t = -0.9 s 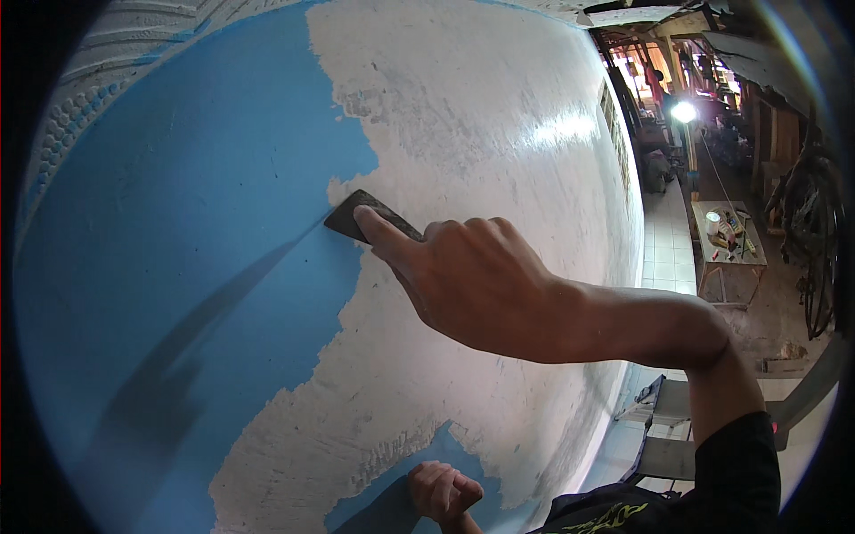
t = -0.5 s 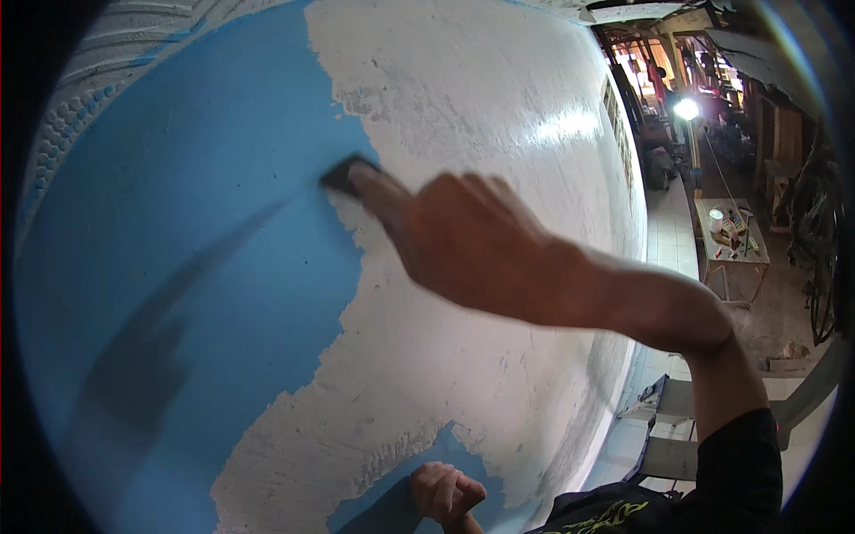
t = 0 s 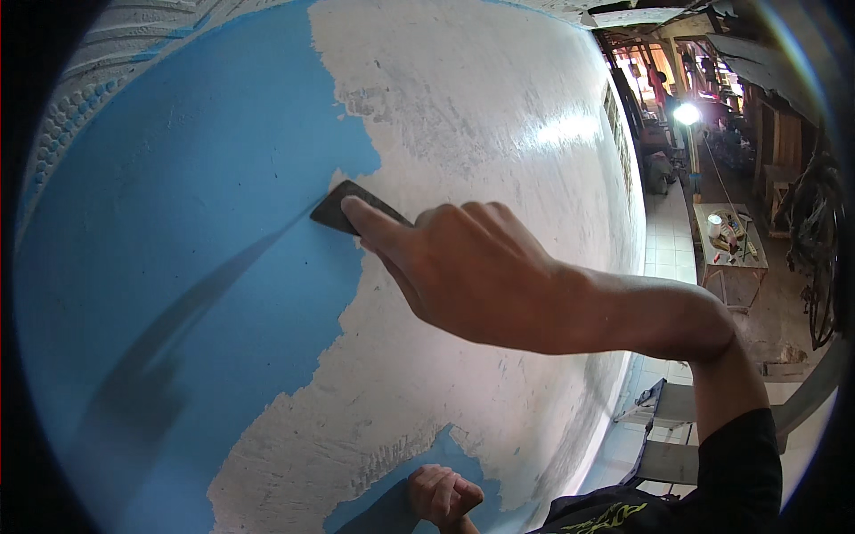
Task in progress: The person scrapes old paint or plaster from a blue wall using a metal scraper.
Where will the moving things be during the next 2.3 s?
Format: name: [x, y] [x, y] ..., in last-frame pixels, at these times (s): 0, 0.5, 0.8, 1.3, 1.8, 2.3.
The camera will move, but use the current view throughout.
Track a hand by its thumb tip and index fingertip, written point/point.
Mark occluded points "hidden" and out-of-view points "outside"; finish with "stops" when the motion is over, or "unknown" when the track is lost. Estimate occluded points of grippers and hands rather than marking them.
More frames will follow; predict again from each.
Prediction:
metal scraper: [350, 206] [345, 188] [344, 159] [338, 156] stops
right hand: [396, 241]/[374, 198] [413, 234]/[377, 188] [410, 215]/[382, 182] [378, 199]/[368, 167] [380, 195]/[368, 166] [375, 199]/[361, 166]

